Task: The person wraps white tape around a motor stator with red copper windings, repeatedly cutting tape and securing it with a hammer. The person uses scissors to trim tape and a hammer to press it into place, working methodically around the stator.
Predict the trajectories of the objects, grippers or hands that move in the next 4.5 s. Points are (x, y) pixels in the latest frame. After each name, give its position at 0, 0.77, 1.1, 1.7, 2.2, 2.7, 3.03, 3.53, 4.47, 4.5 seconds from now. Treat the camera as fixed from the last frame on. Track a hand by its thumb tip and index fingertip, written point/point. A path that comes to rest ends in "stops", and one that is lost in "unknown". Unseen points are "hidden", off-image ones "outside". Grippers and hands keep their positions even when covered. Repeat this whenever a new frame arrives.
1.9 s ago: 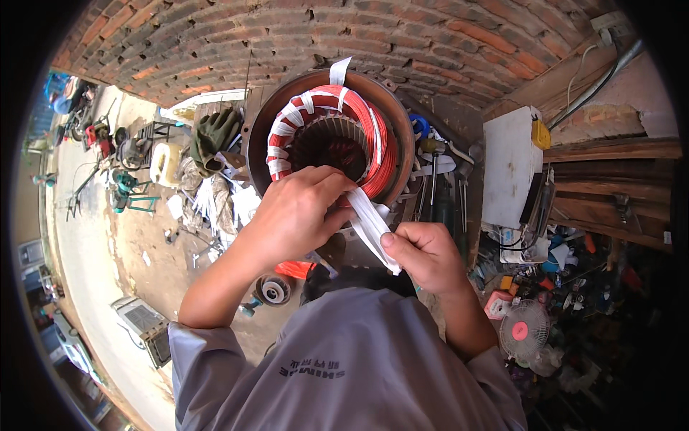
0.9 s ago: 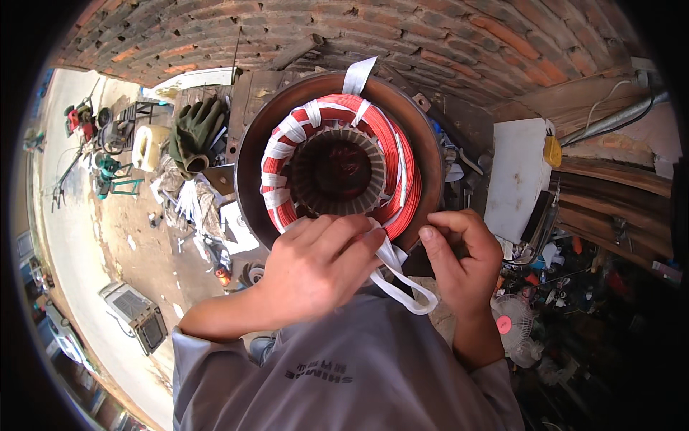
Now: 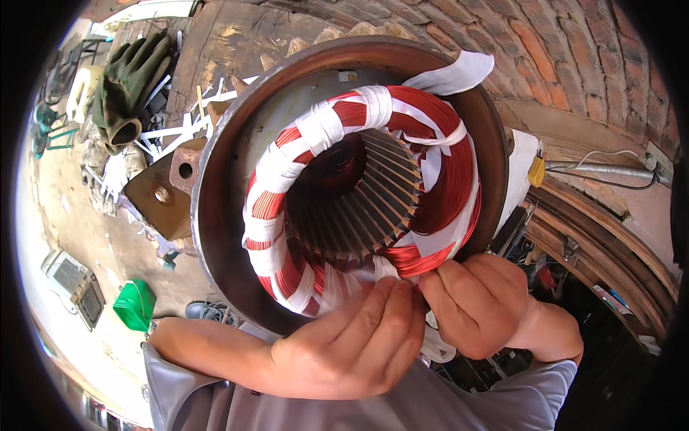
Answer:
long white cloth tape: (390, 272) (403, 280) (414, 281) (399, 270) (411, 295) (405, 296) (399, 298) (408, 288) (370, 290) (367, 288)
left hand: (388, 320)/(400, 300) (379, 338)/(388, 295) (381, 338)/(390, 282) (392, 318)/(395, 301) (387, 322)/(406, 278) (378, 280)/(389, 255) (368, 276)/(381, 247) (376, 272)/(383, 245) (359, 270)/(365, 244) (357, 268)/(363, 242)
right hand: (432, 289)/(432, 273) (454, 294)/(448, 277) (452, 293)/(440, 267) (436, 292)/(438, 279) (422, 303)/(439, 274) (418, 321)/(425, 326) (393, 325)/(424, 290) (429, 271)/(412, 281) (376, 297)/(366, 313) (374, 294)/(363, 309)

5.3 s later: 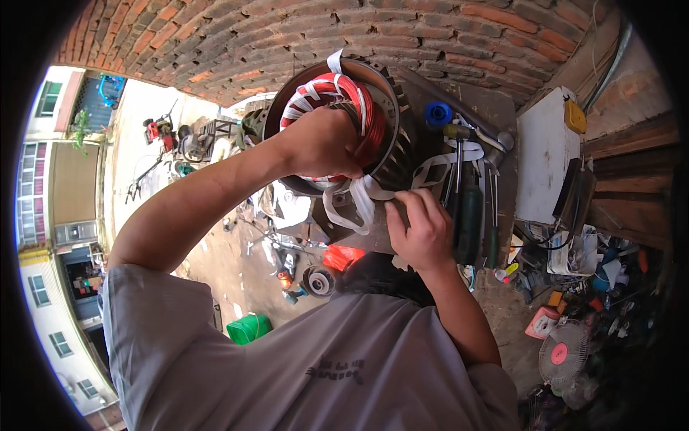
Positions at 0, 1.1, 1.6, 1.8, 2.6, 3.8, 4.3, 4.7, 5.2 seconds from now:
long white cloth tape: (363, 199) (425, 144) (386, 150) (388, 150) (394, 134) (465, 148) (354, 340) (342, 316) (438, 238)
thin red wire threading needle: hidden hidden hidden hidden hidden hidden hidden (540, 167) (499, 177)
left hand: (356, 176)/(344, 162) (357, 173)/(350, 168) (372, 187)/(354, 174) (367, 195)/(356, 183) (357, 202)/(352, 182) (438, 190)/(417, 141) (170, 342)/(176, 307) (205, 384)/(201, 374) (374, 310)/(365, 312)
right hand: (396, 201)/(399, 196) (485, 137)/(484, 126) (392, 84)/(421, 116) (387, 129)/(427, 135) (419, 89)/(456, 84) (518, 236)/(537, 201) (560, 243)/(564, 218) (569, 50)/(566, 47) unknown

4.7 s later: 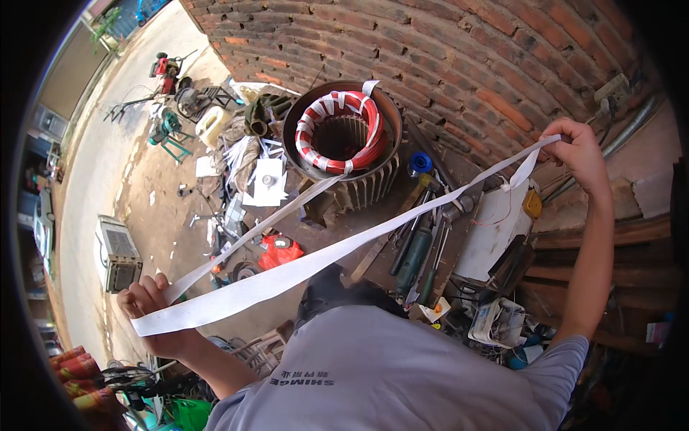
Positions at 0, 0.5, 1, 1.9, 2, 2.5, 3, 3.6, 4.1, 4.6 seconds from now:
long white cloth tape: (323, 259) (389, 254) (394, 207) (338, 191) (340, 196) (344, 202) (342, 202) (393, 194) (372, 127) (432, 1)
thin red wire threading needle: (490, 222) (457, 214) (407, 202) (377, 211) (383, 197) (400, 161) hidden hidden (230, 50) hidden
left hand: (132, 310)/(133, 297) (308, 306)/(298, 306) (381, 216)/(413, 214) (339, 204)/(370, 223) (336, 211)/(367, 225) (326, 231)/(348, 226) (350, 180)/(355, 167) (345, 145)/(345, 142) (206, 46)/(202, 52) (378, 73)/(378, 67)
right hand: (543, 144)/(542, 141) (590, 113)/(583, 104) (413, 250)/(409, 239) (398, 194)/(402, 182) (414, 157)/(426, 164) (401, 166)/(401, 158) (383, 175)/(396, 182) (389, 212)/(381, 177) (545, 185)/(439, 85) (333, 84)/outside

